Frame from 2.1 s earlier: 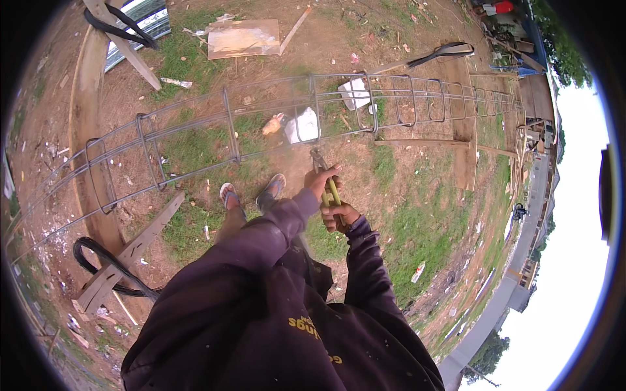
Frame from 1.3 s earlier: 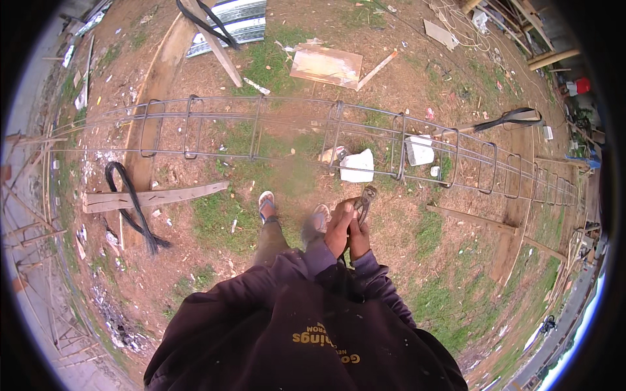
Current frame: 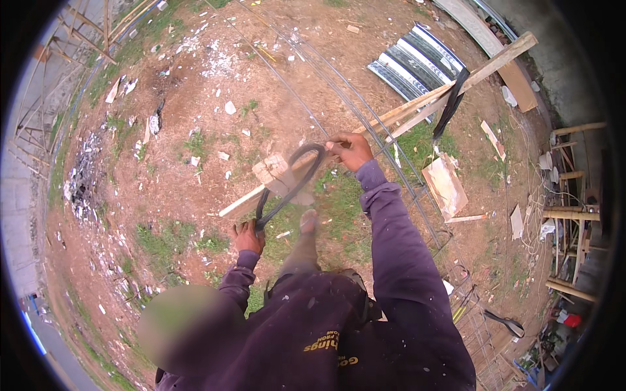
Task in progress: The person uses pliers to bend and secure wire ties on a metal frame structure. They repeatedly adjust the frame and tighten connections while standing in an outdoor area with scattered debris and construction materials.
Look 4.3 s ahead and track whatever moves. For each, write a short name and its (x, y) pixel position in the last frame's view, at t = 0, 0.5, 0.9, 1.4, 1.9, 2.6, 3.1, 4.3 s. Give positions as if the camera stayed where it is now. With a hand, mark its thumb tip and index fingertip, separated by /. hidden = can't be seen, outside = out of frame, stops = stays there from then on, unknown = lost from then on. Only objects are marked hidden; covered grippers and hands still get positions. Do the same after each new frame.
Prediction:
thin strand of tie wire: hidden hidden hidden hidden (468, 292) (475, 281) (441, 284) (446, 334)
left hand: (262, 232)/(252, 219) (263, 233)/(255, 234) (415, 215)/(413, 227) (473, 283)/(462, 285) (467, 287)/(457, 292) (481, 279)/(482, 257) (466, 199)/(473, 196) (520, 252)/(518, 261)
right hand: (328, 145)/(328, 141) (549, 178)/(541, 177) (364, 276)/(361, 278) (488, 298)/(493, 280) (487, 285)/(483, 279) (474, 288)/(476, 283) (430, 310)/(423, 307) (429, 356)/(423, 345)

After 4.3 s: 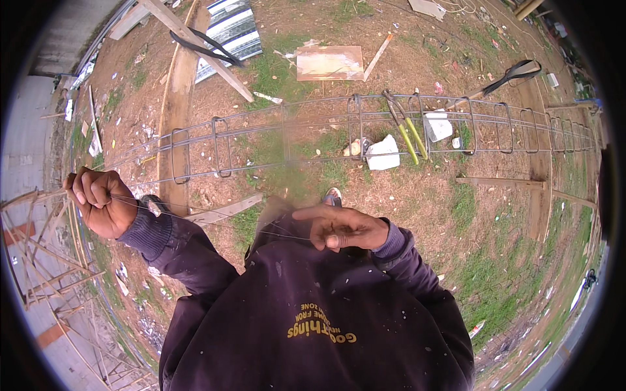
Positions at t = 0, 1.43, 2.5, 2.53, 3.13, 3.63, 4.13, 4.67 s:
thin strand of tie wire: (210, 221) (377, 130) (344, 114) (343, 113) (359, 104) (361, 100) (354, 104) (354, 107)
left hand: (69, 186)/(68, 192) (361, 111)/(355, 105) (334, 111)/(328, 120) (337, 112)/(332, 120) (356, 103)/(362, 101) (355, 105)/(356, 103) (355, 103)/(349, 104) (349, 105)/(344, 105)
right hand: (327, 238)/(303, 233) (400, 152)/(401, 151) (365, 124)/(368, 121) (361, 120)/(367, 117) (361, 113)/(363, 114) (367, 104)/(369, 103) (358, 102)/(355, 99) (395, 124)/(394, 99)

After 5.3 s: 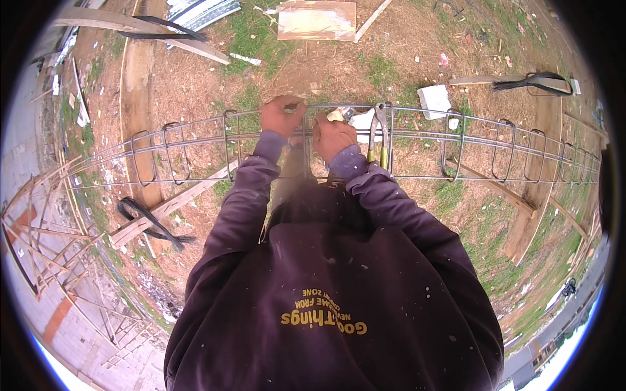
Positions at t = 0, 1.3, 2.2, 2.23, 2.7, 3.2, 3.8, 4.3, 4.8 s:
yellow-handled pliers: (379, 139) (379, 139) (379, 141) (379, 140) (407, 137) (377, 92) (356, 81) (345, 72) (356, 109)
thin strand of tie wire: (307, 113) (314, 97) (304, 103) (303, 103) hidden hidden hidden hidden hidden
left hand: (303, 104)/(299, 100) (312, 105)/(302, 87) (308, 98)/(299, 99) (309, 100)/(299, 99) (315, 107)/(303, 86) (316, 105)/(303, 85) (322, 104)/(306, 82) (323, 105)/(311, 84) (324, 117)/(309, 86)
right hand: (315, 132)/(321, 121) (324, 83)/(327, 78) (370, 157)/(392, 140) (372, 157)/(392, 140) (412, 144)/(409, 137) (381, 101)/(373, 94) (365, 75)/(347, 88) (350, 73)/(348, 78) (349, 113)/(360, 115)

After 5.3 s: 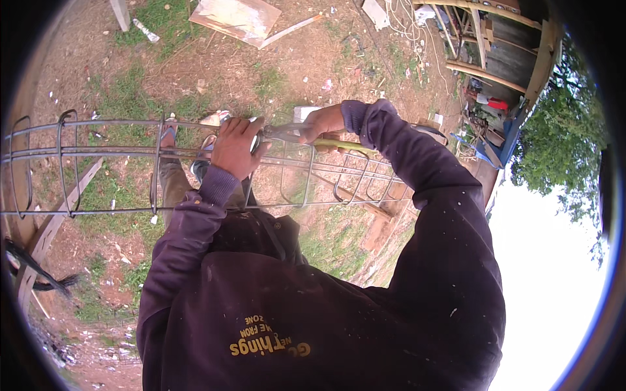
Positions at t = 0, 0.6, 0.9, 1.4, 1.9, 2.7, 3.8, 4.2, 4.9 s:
yellow-handled pliers: (311, 139) (309, 139) (303, 161) (319, 122) (319, 146) (343, 132) (324, 112) (293, 101) hidden
left hand: (265, 146)/(260, 116) (266, 148)/(259, 110) (269, 151)/(261, 111) (274, 142)/(267, 110) (271, 142)/(268, 132) (281, 137)/(276, 123) (289, 132)/(283, 112) (239, 128)/(222, 112) (149, 247)/(142, 245)
right hand: (301, 145)/(311, 147) (300, 134)/(321, 146) (297, 148)/(314, 168) (324, 120)/(330, 118) (315, 137)/(325, 166) (342, 127)/(346, 132) (346, 106)/(350, 112) (341, 93)/(323, 73) (336, 96)/(323, 71)

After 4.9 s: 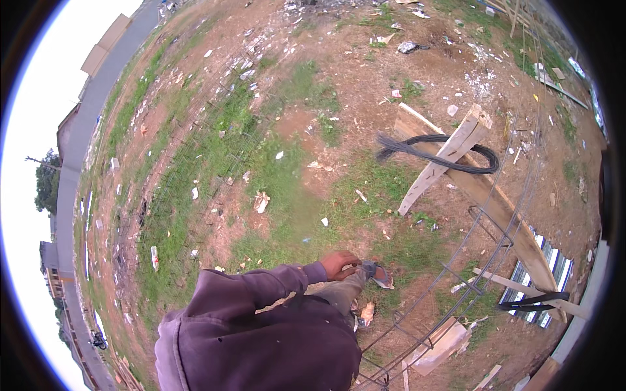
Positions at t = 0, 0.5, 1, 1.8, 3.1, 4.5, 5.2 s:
yellow-handled pliers: hidden hidden hidden (358, 371) outside outside outside
left hand: (357, 271)/(361, 263) (344, 258)/(344, 252) (344, 258)/(344, 252) (367, 361)/(367, 369) (252, 354)/(255, 343) (262, 388)/(265, 384) outside
right hand: outside outside outside (348, 385)/(344, 373) outside outside outside

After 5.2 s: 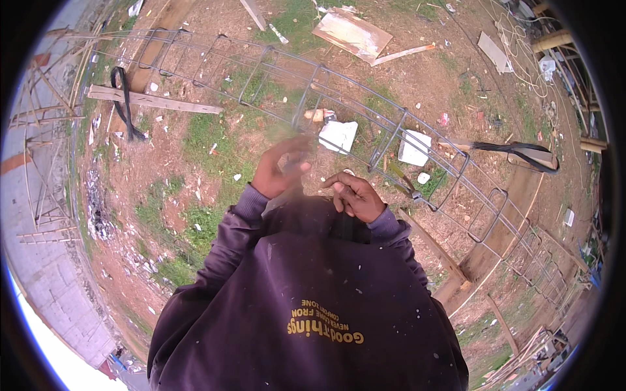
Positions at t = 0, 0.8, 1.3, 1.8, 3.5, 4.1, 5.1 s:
thin strand of tie wire: (321, 180) (308, 159) (298, 138) (297, 146) (318, 141) (326, 133) (297, 149)
left hand: (305, 157)/(303, 144) (313, 117)/(315, 117) (299, 118)/(304, 116) (286, 145)/(300, 142) (311, 139)/(305, 136) (316, 138)/(309, 138) (310, 139)/(306, 135)
right hand: (339, 185)/(327, 187) (308, 196)/(308, 194) (294, 154)/(296, 151) (287, 153)/(293, 141) (321, 151)/(322, 149) (334, 134)/(350, 126) (286, 163)/(289, 158)

